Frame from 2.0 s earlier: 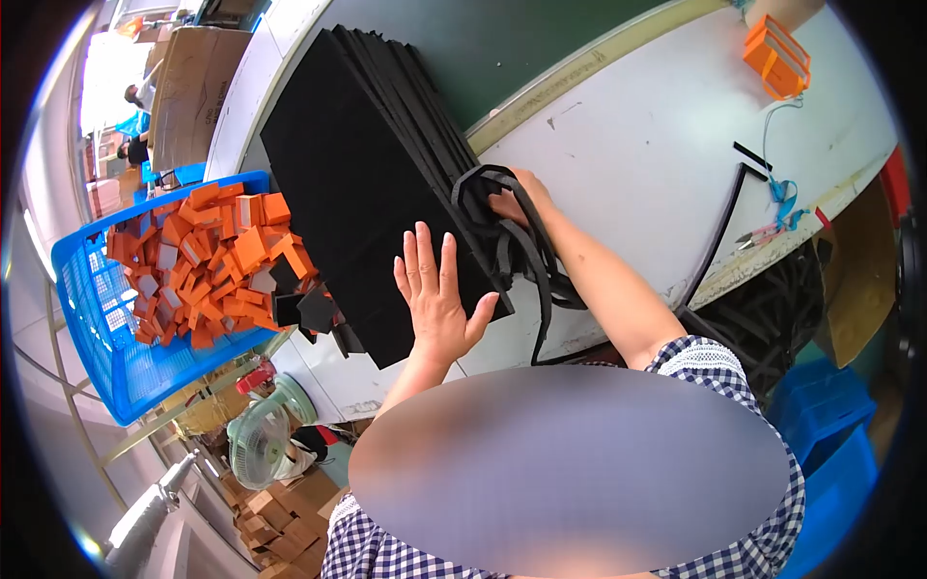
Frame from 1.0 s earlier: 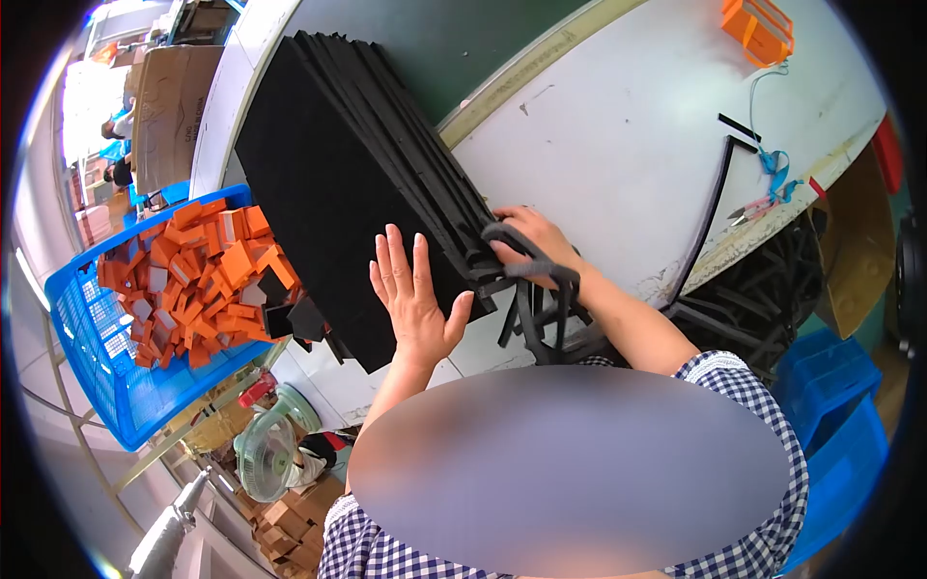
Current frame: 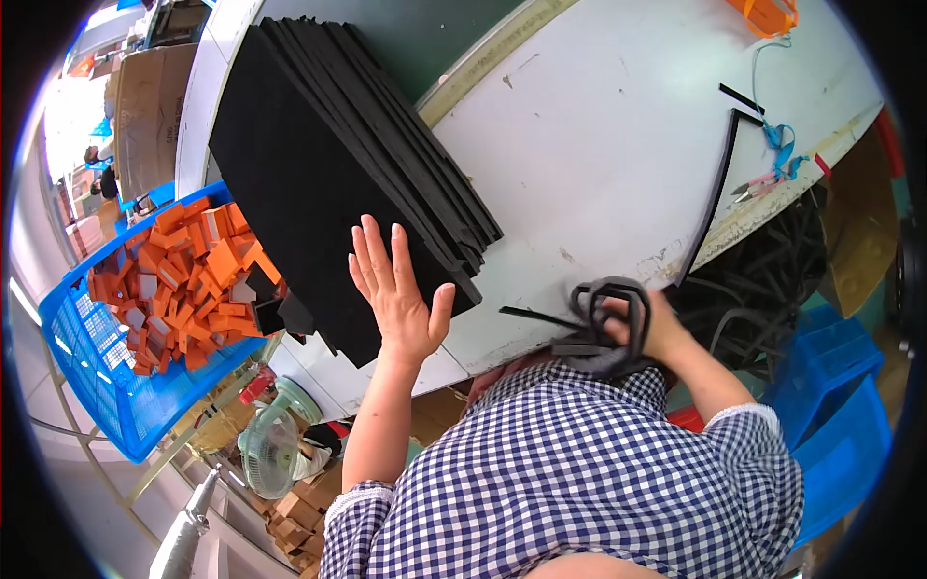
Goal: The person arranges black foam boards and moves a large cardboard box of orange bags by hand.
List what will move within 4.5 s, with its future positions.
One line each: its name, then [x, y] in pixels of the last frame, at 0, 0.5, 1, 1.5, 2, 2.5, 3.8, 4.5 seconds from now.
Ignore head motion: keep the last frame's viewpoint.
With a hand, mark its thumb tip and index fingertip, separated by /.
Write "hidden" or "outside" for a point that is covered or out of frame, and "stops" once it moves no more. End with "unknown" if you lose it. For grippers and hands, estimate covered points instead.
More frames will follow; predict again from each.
stack of black foam boards: [336, 177] [336, 177] [336, 177] [345, 181] [356, 179] hidden [342, 177] [347, 173]
bundle of black foam strips: [608, 321] [756, 308] [760, 292] [752, 294] [752, 294] [752, 294] hidden hidden
black foam offcut with thin tail: hidden hidden hidden hidden [428, 130] [433, 102] [445, 18] outside
left hand: [451, 278]/[392, 225] [455, 277]/[401, 221] [353, 244]/[304, 191] [317, 179]/[276, 150] unknown
right hand: [606, 326]/[609, 308] [769, 262]/[780, 254] [816, 251]/[808, 249] [590, 202]/[585, 178] [419, 133]/[431, 131] [462, 111]/[468, 108] [464, 16]/[474, 15] outside

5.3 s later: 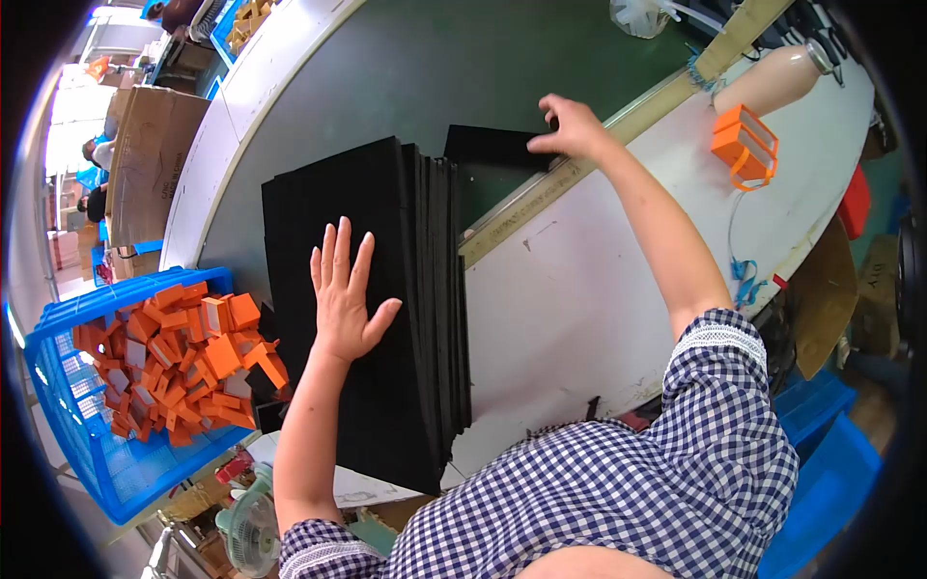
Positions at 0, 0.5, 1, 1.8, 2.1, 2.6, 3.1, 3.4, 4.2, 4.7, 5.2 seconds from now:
stack of black foam boards: [365, 304] [365, 304] [365, 304] [365, 304] [366, 318] [351, 323] [355, 318] [354, 318] [374, 376] [365, 399] [362, 409]
black foam offcut with thin tail: [500, 148] [571, 191] [770, 380] hidden hidden hidden hidden hidden hidden hidden hidden
long black foam offcut: hidden hidden hidden hidden hidden [392, 179] [390, 183] [381, 187] [445, 302] [439, 318] [438, 325]
left hand: [401, 296]/[369, 232] [398, 296]/[369, 234] [386, 282]/[366, 232] [402, 301]/[374, 248] [378, 347]/[336, 303] [369, 381]/[330, 332] [372, 393]/[330, 340] [374, 392]/[331, 341] [382, 432]/[337, 401] [375, 447]/[334, 420] [375, 451]/[336, 426]
right hand: [531, 144]/[541, 105] [616, 221]/[618, 215] [762, 404]/[762, 401] [697, 363]/[716, 334] [487, 311]/[493, 283] [451, 151]/[456, 131] [433, 191]/[437, 176] [402, 184]/[404, 167] [420, 282]/[446, 293] [415, 306]/[429, 304] [408, 298]/[425, 294]

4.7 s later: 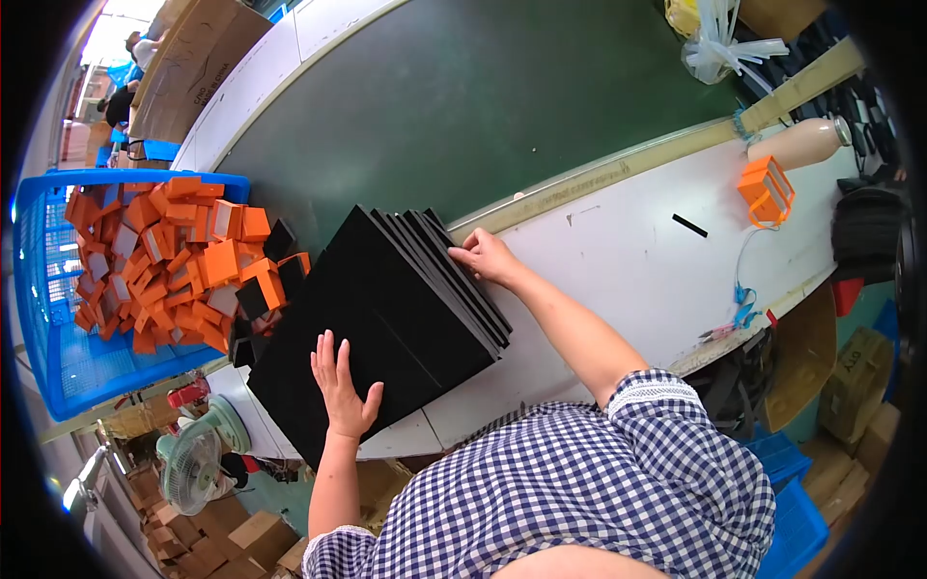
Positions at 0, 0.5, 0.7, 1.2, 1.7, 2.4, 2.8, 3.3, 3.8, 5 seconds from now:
stack of black foam boards: [377, 330] [371, 340] [374, 342] [379, 344] [390, 349] [431, 365] [431, 365] [431, 365] [419, 354] [404, 344]
long black foam offcut: [471, 268] [468, 274] [473, 274] [600, 287] [609, 310] [671, 376] [726, 420] hidden hidden hidden
folded black foam offcut: hidden hidden hidden [493, 246] [493, 246] [533, 262] [510, 248] [531, 277] [584, 282] hidden
left hand: [380, 380]/[345, 339] [377, 384]/[345, 347] [378, 391]/[344, 354] [378, 385]/[347, 347] [382, 383]/[340, 343] [543, 295]/[551, 231] [530, 259]/[538, 216] [564, 263]/[560, 240] [485, 326]/[475, 283] [438, 347]/[400, 288]
right hand: [450, 250]/[461, 254] [446, 241]/[461, 243] [436, 237]/[451, 248] [592, 231]/[596, 246] [589, 275]/[598, 269] [663, 352]/[671, 349] [741, 402]/[743, 402] [519, 313]/[549, 258] [587, 258]/[580, 251] [477, 272]/[472, 262]

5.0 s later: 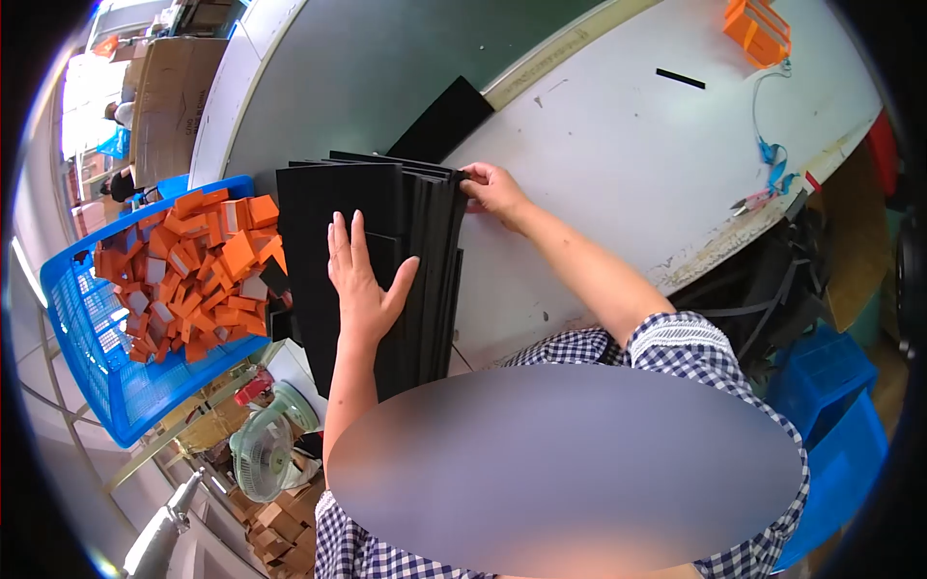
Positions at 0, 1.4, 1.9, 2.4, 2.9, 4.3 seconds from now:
stack of black foam boards: [374, 268] [359, 244] [362, 248] [364, 252] [380, 239] [377, 243]
thin black foam strip: hidden [442, 165] [486, 233] [528, 172] [761, 301] hidden
right hand: [455, 183]/[451, 176] [436, 175]/[439, 167] [481, 275]/[490, 242] [519, 178]/[526, 162] [787, 307]/[793, 318] [500, 224]/[501, 211]

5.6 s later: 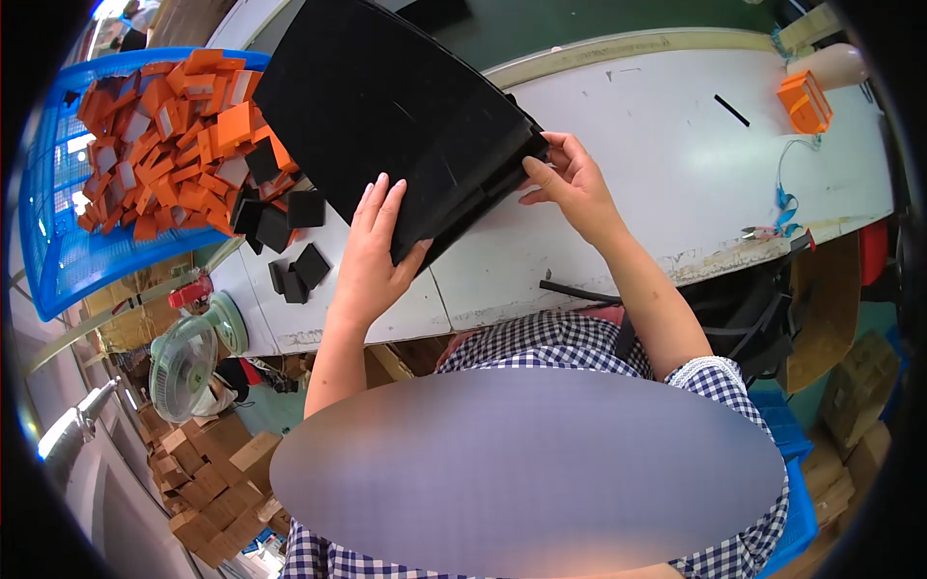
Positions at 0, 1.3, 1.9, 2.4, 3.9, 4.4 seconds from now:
stack of black foam boards: [391, 123] [397, 83] [310, 65] [322, 71] [362, 68] [362, 68]
pile of black foam scraps: [739, 311] hidden hidden hidden [719, 272] [700, 251]
left hand: [419, 239]/[401, 183] [378, 181]/[331, 158] [282, 122]/[243, 81] [328, 117]/[302, 81] [623, 288]/[635, 242] [676, 238]/[684, 226]
right hand: [527, 163]/[528, 144] [458, 119]/[481, 102] [338, 85]/[385, 77] [381, 73]/[385, 87] [702, 283]/[734, 267] [675, 261]/[693, 250]

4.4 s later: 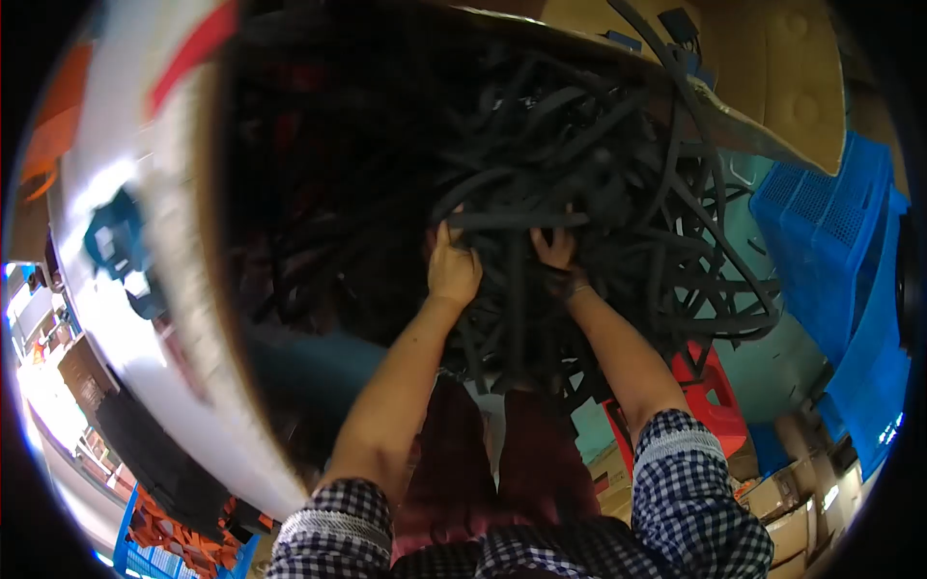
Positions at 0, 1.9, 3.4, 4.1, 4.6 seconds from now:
pile of black foam scraps: [521, 217] [645, 182] stops
red plastic stool: [695, 405] [711, 382] hidden [746, 375] [746, 375]
left hand: [472, 250]/[465, 217] [707, 394]/[733, 376] [819, 312]/[819, 304] [797, 399]/[799, 386] [789, 389]/[789, 385]
right hand: [520, 253]/[521, 217] [501, 447]/[498, 447] [729, 426]/[727, 425] [766, 400]/[762, 394] [770, 393]/[768, 389]

